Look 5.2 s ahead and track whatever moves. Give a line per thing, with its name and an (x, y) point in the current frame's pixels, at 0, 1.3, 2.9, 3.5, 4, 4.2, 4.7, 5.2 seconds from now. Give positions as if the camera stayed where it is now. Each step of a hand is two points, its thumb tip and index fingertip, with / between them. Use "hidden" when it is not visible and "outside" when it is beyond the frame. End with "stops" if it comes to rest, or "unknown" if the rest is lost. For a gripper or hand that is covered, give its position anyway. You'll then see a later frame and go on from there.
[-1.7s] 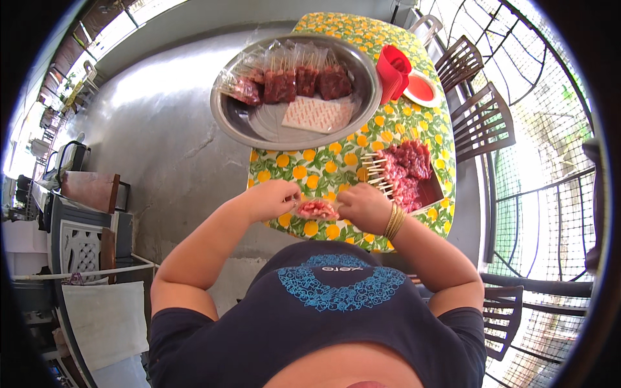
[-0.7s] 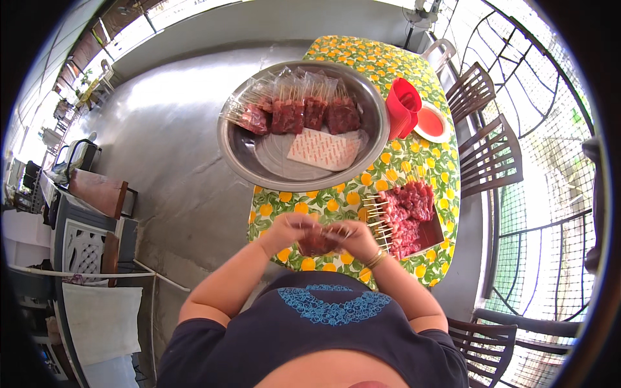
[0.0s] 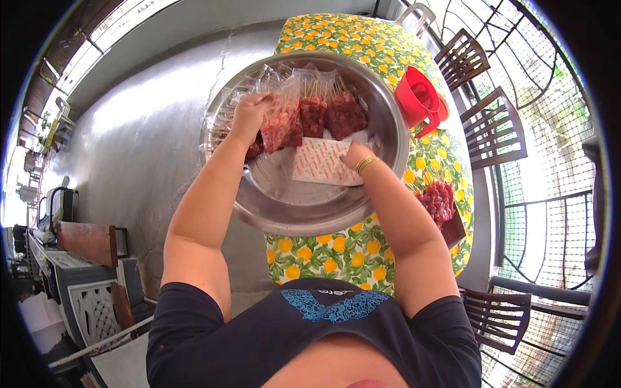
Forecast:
clear plastic bag of meat skewers: (278, 118) (260, 131) stops
clear plastic bag: hidden (375, 171) (421, 261) (408, 272) (399, 269) (390, 260) (393, 266) (402, 262)
left hand: (272, 96)/(276, 95) (309, 142)/(312, 111) (375, 263)/(383, 251) (394, 272)/(389, 271) (391, 277)/(390, 276) (371, 265)/(373, 260) (375, 247)/(376, 238) (381, 260)/(376, 250)
right hand: (338, 157)/(353, 146) (392, 191)/(389, 187) (478, 234)/(473, 243) (427, 272)/(437, 256) (408, 262)/(406, 260) (408, 261)/(406, 258) (408, 276)/(402, 282) (424, 250)/(420, 254)

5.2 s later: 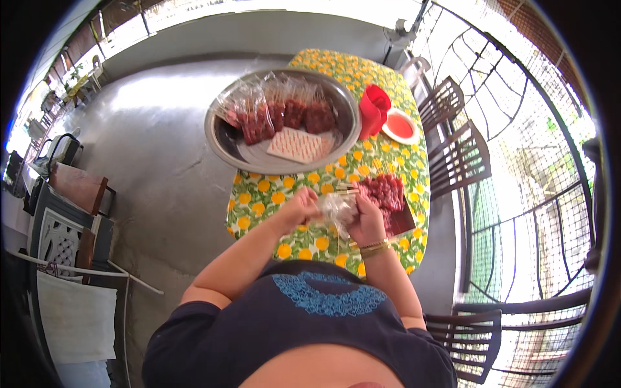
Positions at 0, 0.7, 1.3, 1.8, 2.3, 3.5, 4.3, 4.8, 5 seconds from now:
clear plastic bag: (336, 209) (328, 188) (322, 216) (296, 219) (286, 214) (296, 221) (301, 220) stops
raw meat skewers: hidden hidden hidden hidden hidden hidden hidden (386, 187) (398, 188)
left hand: (318, 206)/(316, 199) (312, 205)/(318, 197) (303, 224)/(318, 215) (277, 221)/(291, 209) (266, 219)/(281, 206) (275, 227)/(288, 213) (281, 228)/(293, 213) stops
right hand: (354, 194)/(351, 196) (342, 205)/(345, 192) (314, 245)/(305, 232) (393, 204)/(393, 208) (386, 166)/(387, 166) (355, 172)/(360, 170) (386, 165)/(387, 165) (392, 164)/(393, 164) (410, 160)/(411, 162)

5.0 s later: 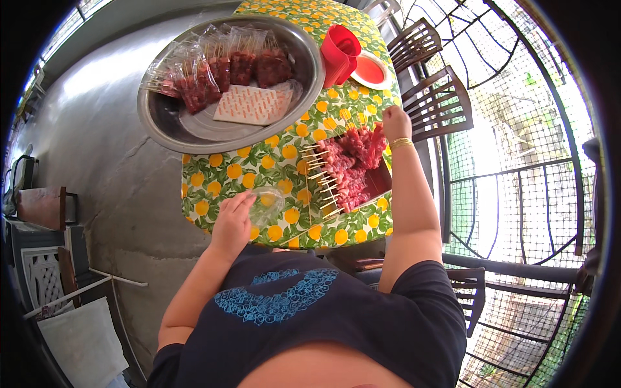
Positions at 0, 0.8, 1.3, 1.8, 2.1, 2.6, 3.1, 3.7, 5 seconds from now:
clear plastic bag: (265, 205) (268, 179) (272, 183) (279, 181) (272, 177) (253, 181) stops
raw meat skewers: (373, 144) (355, 197) (355, 203) (306, 209) (285, 194) (260, 175) (253, 175) stops
left hand: (243, 215)/(254, 197) (251, 196)/(266, 183) (251, 197)/(266, 187) (262, 189)/(273, 173) (271, 192)/(277, 174) (258, 212)/(263, 201) (257, 213)/(263, 203) (252, 208)/(260, 200) (255, 205)/(260, 193)
right hand: (385, 111)/(386, 114) (376, 221)/(379, 221) (363, 233)/(364, 234) (330, 242)/(329, 243) (301, 217)/(300, 220) (281, 199)/(282, 202) (282, 195)/(287, 194) (309, 175)/(309, 174) (401, 132)/(399, 136)

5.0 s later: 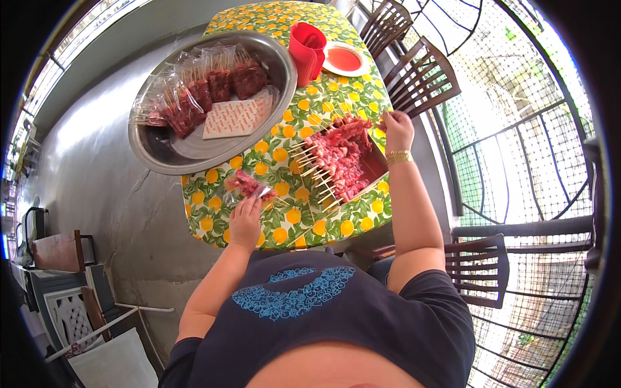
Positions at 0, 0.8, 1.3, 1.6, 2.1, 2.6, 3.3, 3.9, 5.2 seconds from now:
raw meat skewers: (349, 129) (340, 159) (345, 175) (342, 178) (273, 207) (248, 193) hidden hidden hidden
raw meat skewers: hidden hidden hidden hidden hidden hidden hidden (350, 129) (317, 189)
left hand: (256, 213)/(259, 200) (255, 215)/(259, 201) (255, 214)/(260, 204) (255, 212)/(257, 200) (260, 215)/(261, 199) (263, 225)/(267, 213) (260, 227)/(263, 220) (258, 230)/(261, 221) (255, 215)/(252, 214)
right hand: (384, 111)/(383, 115) (368, 177)/(368, 180) (366, 191)/(363, 186) (359, 203)/(357, 200) (300, 226)/(297, 226) (278, 212)/(277, 212) (359, 104)/(362, 104) (355, 106)/(354, 103) (344, 220)/(342, 220)

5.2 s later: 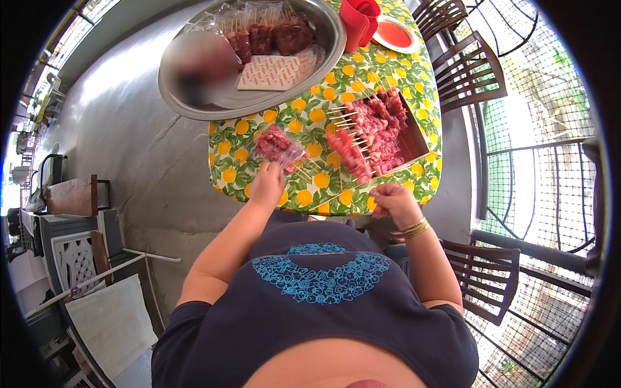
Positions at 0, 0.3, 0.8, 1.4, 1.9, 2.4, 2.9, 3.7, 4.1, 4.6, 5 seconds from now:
raw meat skewers: (350, 157) (306, 175) (274, 154) hidden hidden hidden hidden hidden hidden hidden hidden
raw meat skewers: hidden hidden hidden hidden hidden (407, 108) (382, 128) (383, 141) (365, 142) (297, 171) (277, 151)
right hand: (373, 194)/(370, 194) (334, 202)/(333, 203) (298, 181)/(298, 182) (395, 82)/(393, 83) (378, 81)/(385, 76) (432, 84)/(435, 85) (408, 155)/(411, 156) (403, 162)/(401, 168) (383, 178)/(381, 179) (322, 194)/(321, 197) (303, 171)/(305, 174)

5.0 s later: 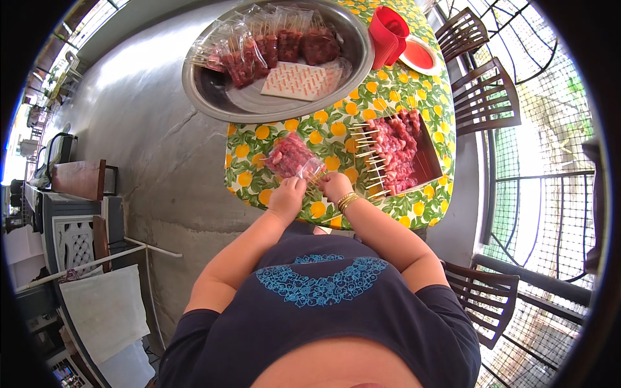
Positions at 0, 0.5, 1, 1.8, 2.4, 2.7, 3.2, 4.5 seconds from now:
clear plastic bag: (294, 159) (293, 161) (302, 193) (310, 179) (308, 175) (307, 173) (294, 142) (229, 66)
left hand: (301, 191)/(301, 187) (294, 190)/(290, 184) (283, 189)/(276, 190) (286, 173)/(280, 168) (280, 177)/(287, 170) (271, 180)/(275, 173) (270, 136)/(261, 131) (245, 96)/(260, 85)
right hand: (318, 183)/(320, 186) (322, 160)/(312, 158) (316, 174)/(320, 171) (332, 158)/(327, 154) (340, 174)/(337, 171) (342, 177)/(334, 169) (334, 136)/(335, 132) (333, 82)/(343, 84)

